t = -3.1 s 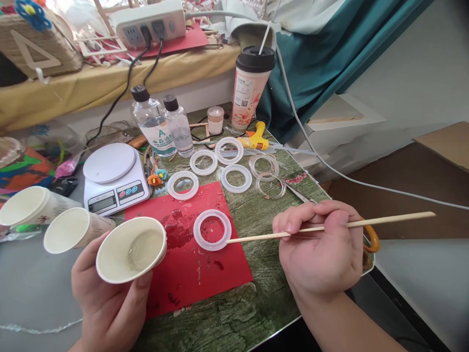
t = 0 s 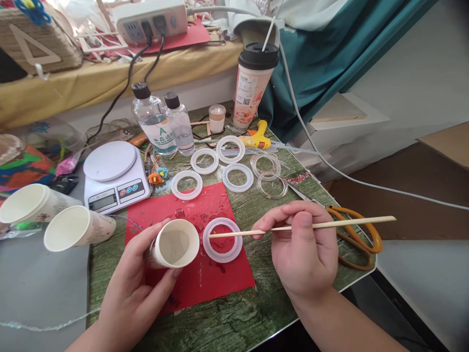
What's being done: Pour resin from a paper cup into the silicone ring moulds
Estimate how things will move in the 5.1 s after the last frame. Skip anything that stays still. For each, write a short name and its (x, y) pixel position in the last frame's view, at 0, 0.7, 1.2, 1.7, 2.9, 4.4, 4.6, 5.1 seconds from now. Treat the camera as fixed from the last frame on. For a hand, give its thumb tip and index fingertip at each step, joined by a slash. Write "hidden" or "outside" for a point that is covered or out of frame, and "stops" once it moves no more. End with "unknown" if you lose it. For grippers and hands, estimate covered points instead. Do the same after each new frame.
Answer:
long wooden stick: (302, 228) (306, 231) (309, 235) (307, 236) (305, 241) (302, 237) stops
left hand: (176, 263)/(162, 227) (174, 261)/(168, 229) (175, 259)/(172, 231) (173, 260)/(170, 235) stops
right hand: (297, 210)/(284, 212) (294, 217)/(278, 215) (295, 222)/(279, 221) (291, 222)/(276, 221) (281, 227)/(266, 228) (279, 223)/(266, 222) stops

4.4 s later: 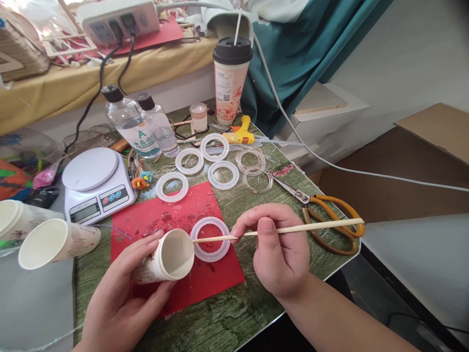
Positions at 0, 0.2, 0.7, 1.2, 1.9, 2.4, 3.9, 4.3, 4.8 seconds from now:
paper cup with resin: (165, 257) (165, 257) (165, 256) (165, 257) (166, 257) (166, 257) (166, 257) (164, 262) (129, 262)
long wooden stick: (278, 231) (279, 231) (278, 231) (278, 231) (279, 230) (279, 231) (290, 234) (299, 232) (299, 231)
left hand: (165, 267)/(160, 242) (165, 268)/(160, 241) (164, 268)/(158, 242) (165, 267)/(159, 241) (163, 268)/(159, 242) (164, 269)/(159, 243) (164, 269)/(157, 243) (162, 276)/(145, 250) (143, 269)/(111, 243)
right hand: (258, 219)/(244, 219) (257, 219)/(244, 220) (259, 218)/(244, 220) (259, 219)/(245, 221) (258, 219)/(246, 220) (258, 219)/(244, 221) (273, 222)/(259, 220) (281, 218)/(268, 217) (278, 218)/(263, 219)

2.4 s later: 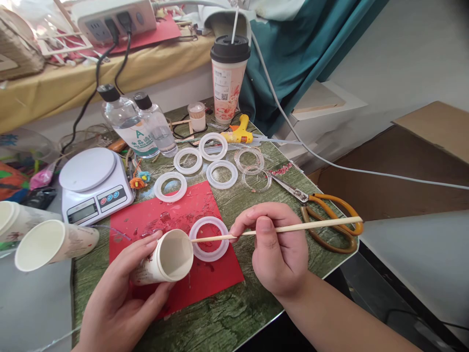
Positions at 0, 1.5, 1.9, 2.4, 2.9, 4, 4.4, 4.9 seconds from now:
paper cup with resin: (164, 257) (164, 258) (162, 262) (127, 263) (123, 264) (133, 256) (131, 255) (136, 251)
long wooden stick: (277, 230) (288, 233) (296, 231) (297, 230) (282, 231) (288, 254) (292, 265) (288, 267)
left hand: (162, 269)/(157, 243) (163, 270)/(155, 243) (161, 277)/(143, 251) (141, 269)/(109, 245) (140, 272)/(96, 248) (142, 273)/(103, 243) (141, 269)/(101, 241) (147, 267)/(108, 239)
right hand: (256, 218)/(242, 220) (271, 221)/(257, 220) (279, 217)/(266, 216) (276, 217)/(261, 218) (261, 218)/(246, 220) unknown

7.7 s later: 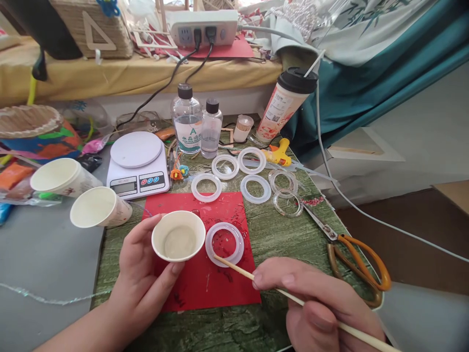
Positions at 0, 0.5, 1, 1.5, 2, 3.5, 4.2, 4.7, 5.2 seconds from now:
paper cup with resin: (178, 237) (179, 238) (180, 239) (181, 239) (181, 246) stops
long wooden stick: (306, 305) (356, 301) (358, 300) (358, 300) (326, 308) (340, 283) (332, 280) (330, 279) (328, 277)
left hand: (177, 254)/(160, 217) (179, 255)/(162, 216) (180, 256)/(161, 218) (180, 257)/(164, 218) (178, 259)/(170, 225) (177, 257)/(182, 232) stops
right hand: (307, 316)/(277, 288) (359, 286)/(329, 268) (352, 287)/(322, 267) (352, 287)/(324, 267) (324, 307)/(295, 285) (307, 264)/(290, 254) (298, 261)/(282, 251) (295, 262)/(280, 252) (293, 261)/(280, 253)

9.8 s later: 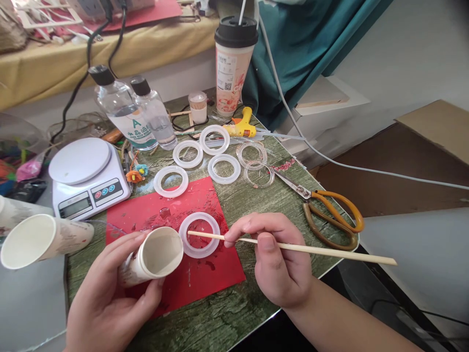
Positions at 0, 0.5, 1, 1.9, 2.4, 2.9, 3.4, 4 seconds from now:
paper cup with resin: (152, 255) (152, 256) (155, 255) (129, 262) (125, 267) (130, 263) (135, 260) (135, 259)
long wooden stick: (292, 247) (292, 247) (290, 246) (293, 245) (318, 263) (303, 269) (288, 275) (270, 282)
left hand: (154, 269)/(144, 240) (154, 269)/(144, 240) (153, 269)/(138, 239) (144, 268)/(108, 245) (142, 274)/(99, 239) (146, 268)/(111, 236) (150, 266)/(117, 234) (150, 265)/(119, 235)
right hand: (255, 238)/(241, 233) (255, 237)/(240, 231) (254, 236)/(241, 231) (257, 234)/(241, 233) (270, 239)/(250, 241) (249, 243)/(236, 237) unknown

